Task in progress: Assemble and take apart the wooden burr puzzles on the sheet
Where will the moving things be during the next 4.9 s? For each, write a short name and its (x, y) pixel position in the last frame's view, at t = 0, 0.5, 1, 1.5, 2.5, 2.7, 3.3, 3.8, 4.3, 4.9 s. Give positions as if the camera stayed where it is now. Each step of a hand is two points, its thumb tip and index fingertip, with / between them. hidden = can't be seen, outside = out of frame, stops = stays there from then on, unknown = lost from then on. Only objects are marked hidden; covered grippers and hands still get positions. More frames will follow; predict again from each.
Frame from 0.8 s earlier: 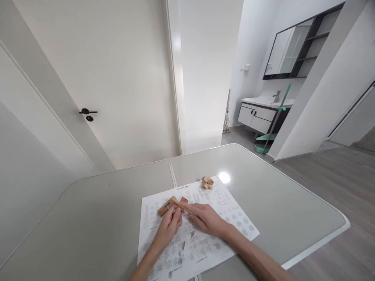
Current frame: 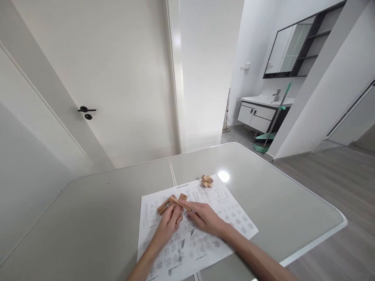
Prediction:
cross-shaped wooden puzzle assembly: (180, 204) (175, 199) (165, 195) (162, 195) (167, 198) (167, 196) (176, 202) (173, 201) (174, 206) (175, 204)
flat slotted wooden puzzle piece: (164, 207) (164, 207) (167, 205) (169, 205) (187, 196) (189, 194) (180, 198) (177, 198) stops
left hand: (180, 205)/(181, 213) (175, 201)/(178, 208) (164, 197)/(166, 208) (163, 196)/(164, 207) (167, 200)/(170, 207) (167, 199)/(171, 205) (176, 204)/(177, 211) (172, 203)/(169, 212) (173, 205)/(174, 215) (173, 208)/(172, 215)
right hand: (190, 212)/(179, 201) (191, 209)/(187, 189) (177, 210)/(170, 199) (170, 209)/(169, 203) (189, 189)/(188, 194) (191, 187)/(188, 191) (184, 196)/(179, 198) (184, 198)/(178, 196) (183, 200)/(183, 202) (185, 201)/(185, 203)

